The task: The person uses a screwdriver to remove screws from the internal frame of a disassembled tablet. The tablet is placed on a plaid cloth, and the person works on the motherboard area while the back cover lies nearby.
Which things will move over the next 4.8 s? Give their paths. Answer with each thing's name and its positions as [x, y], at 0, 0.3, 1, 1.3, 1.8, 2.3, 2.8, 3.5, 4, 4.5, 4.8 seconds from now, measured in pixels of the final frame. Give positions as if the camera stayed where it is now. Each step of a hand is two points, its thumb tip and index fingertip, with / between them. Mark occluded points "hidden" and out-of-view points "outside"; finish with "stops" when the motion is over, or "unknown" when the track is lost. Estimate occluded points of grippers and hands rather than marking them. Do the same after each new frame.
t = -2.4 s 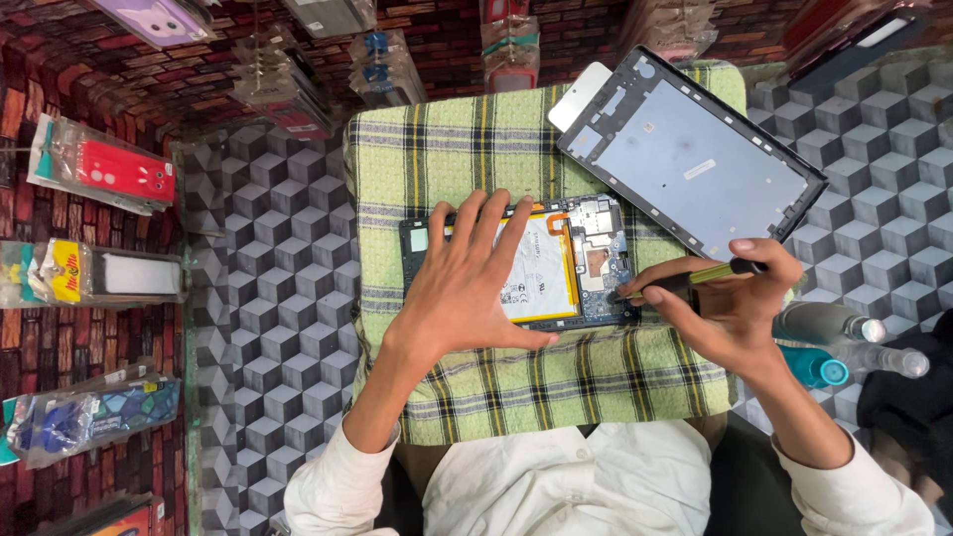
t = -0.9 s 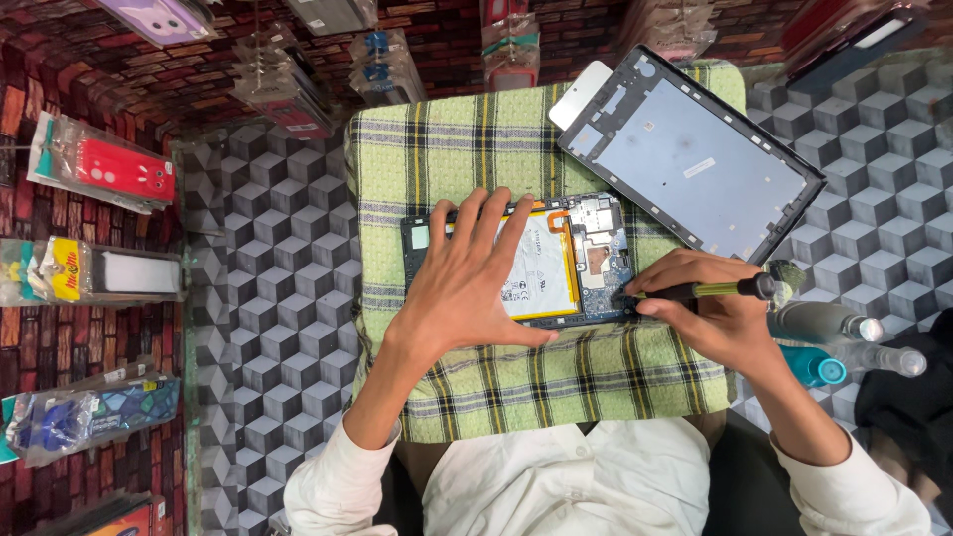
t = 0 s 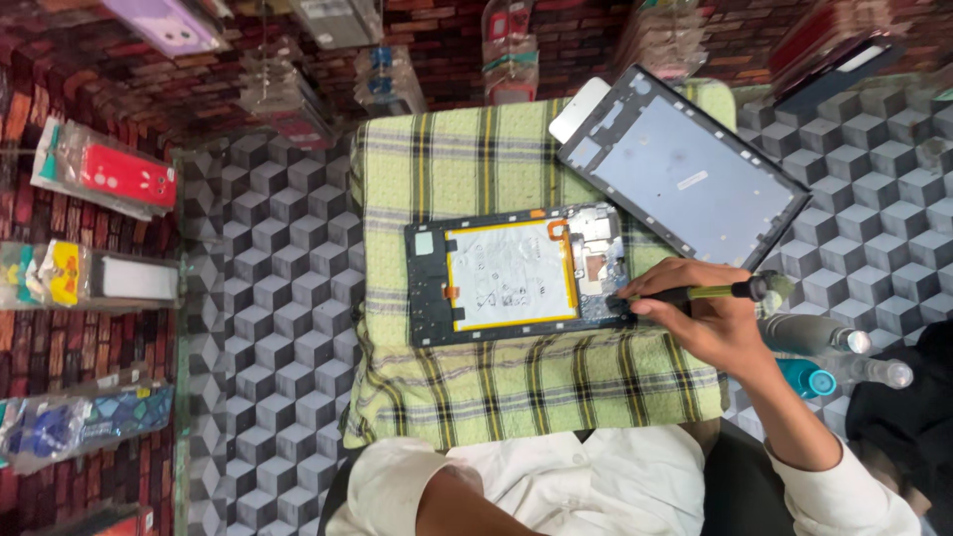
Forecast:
green and black screwdriver: [691, 293] [704, 298] [682, 303] [681, 299] [696, 316] [689, 318] [674, 330] [676, 330] [677, 331] [680, 329] [686, 326]
left hand: outside/[741, 512] outside outside/[645, 492] [573, 358]/[558, 295] [539, 358]/[509, 240] stops
right hand: [636, 307]/[642, 297] [646, 308]/[653, 301] [626, 313]/[637, 307] [626, 312]/[637, 301] [634, 314]/[643, 313] [628, 316]/[644, 306] [638, 320]/[639, 313] [641, 319]/[649, 319] [642, 320]/[651, 319] [647, 317]/[656, 319] [650, 311]/[664, 316]

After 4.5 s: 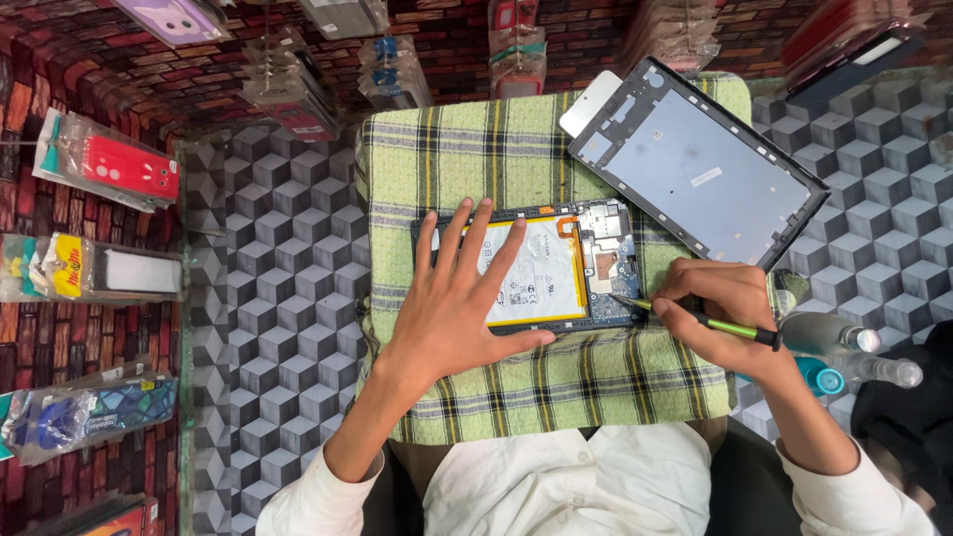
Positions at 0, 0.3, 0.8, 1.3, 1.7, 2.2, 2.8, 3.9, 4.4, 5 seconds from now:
right hand: [663, 306]/[672, 308] [667, 300]/[680, 306] [668, 297]/[682, 304] [664, 295]/[676, 298] [665, 292]/[673, 294] [668, 290]/[677, 295] [671, 287]/[679, 292] [666, 281]/[671, 280] [662, 284]/[672, 286] [664, 297]/[673, 299]

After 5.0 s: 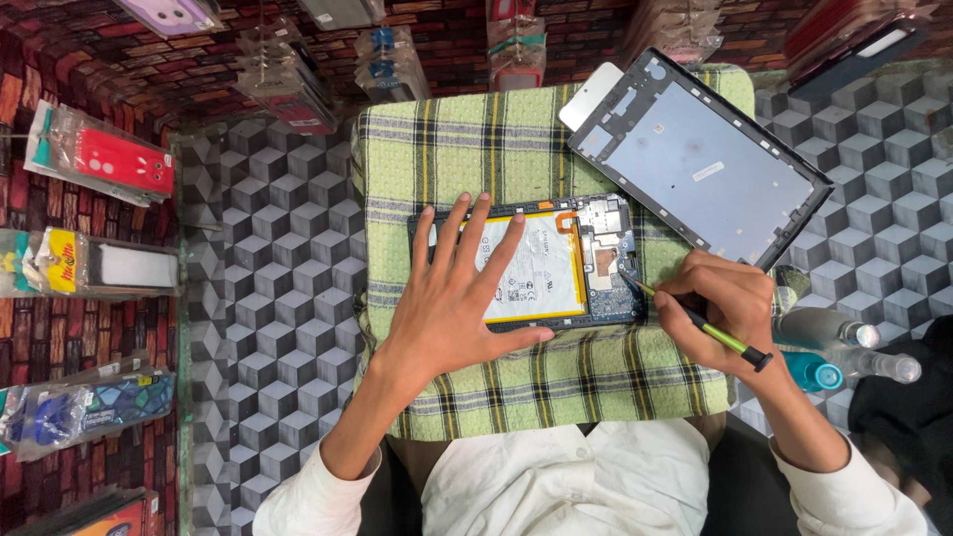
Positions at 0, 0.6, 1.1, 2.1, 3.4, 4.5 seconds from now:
green and black screwdriver: [695, 319] [697, 326] [683, 327] [679, 331] [707, 289] [706, 286]
right hand: [664, 294]/[673, 296] [660, 303]/[675, 306] [642, 313]/[649, 307] [640, 316]/[646, 311] [657, 307]/[668, 288] [661, 299]/[668, 286]

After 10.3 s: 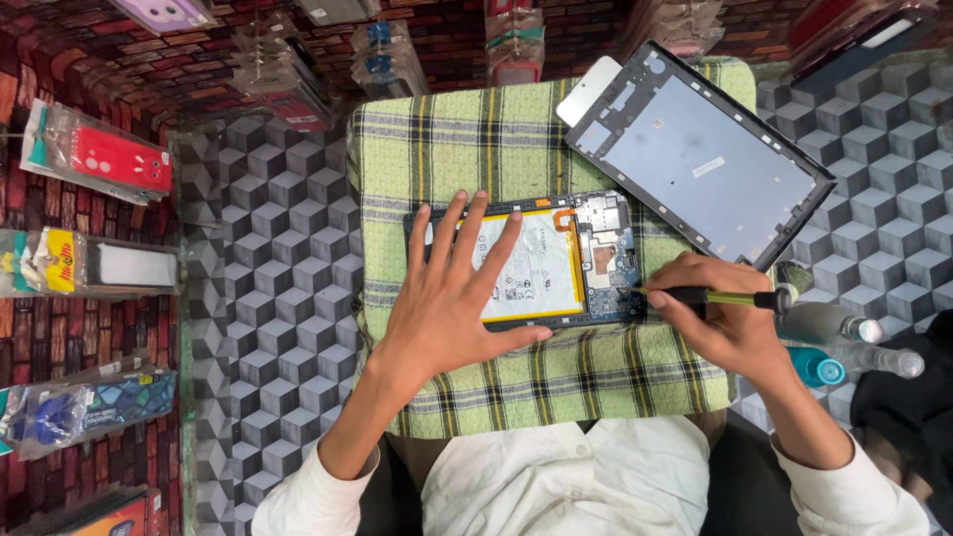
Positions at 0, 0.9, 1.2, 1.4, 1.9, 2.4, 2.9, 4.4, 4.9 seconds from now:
green and black screwdriver: [704, 295] [699, 302] [700, 298] [699, 295] [700, 289] [689, 289] [704, 287] [688, 294] [669, 310]
right hand: [652, 294]/[660, 289] [644, 303]/[647, 289] [646, 292]/[650, 280] [645, 287]/[652, 275] [648, 279]/[653, 266] [645, 280]/[645, 261] [650, 275]/[657, 261] [659, 267]/[661, 263] [643, 278]/[646, 272]

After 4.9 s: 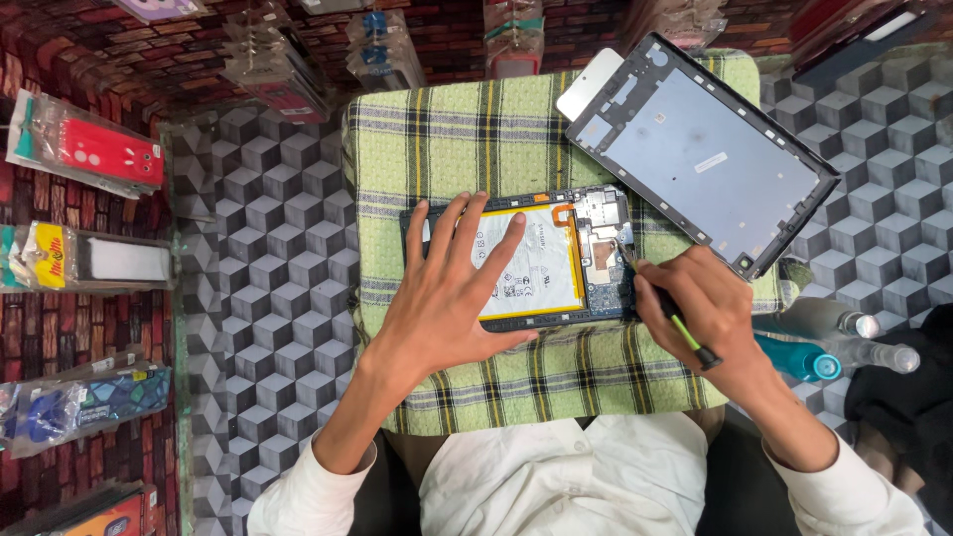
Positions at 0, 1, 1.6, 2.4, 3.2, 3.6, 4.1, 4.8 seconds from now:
green and black screwdriver: [669, 310] [670, 305] [691, 294] [688, 288] [689, 283] stops
right hand: [642, 276]/[645, 270] [642, 275]/[645, 268] [661, 262]/[666, 255] [658, 258]/[664, 250] [658, 257]/[662, 246] [658, 257]/[662, 246] [659, 254]/[663, 245] [653, 259]/[661, 247]

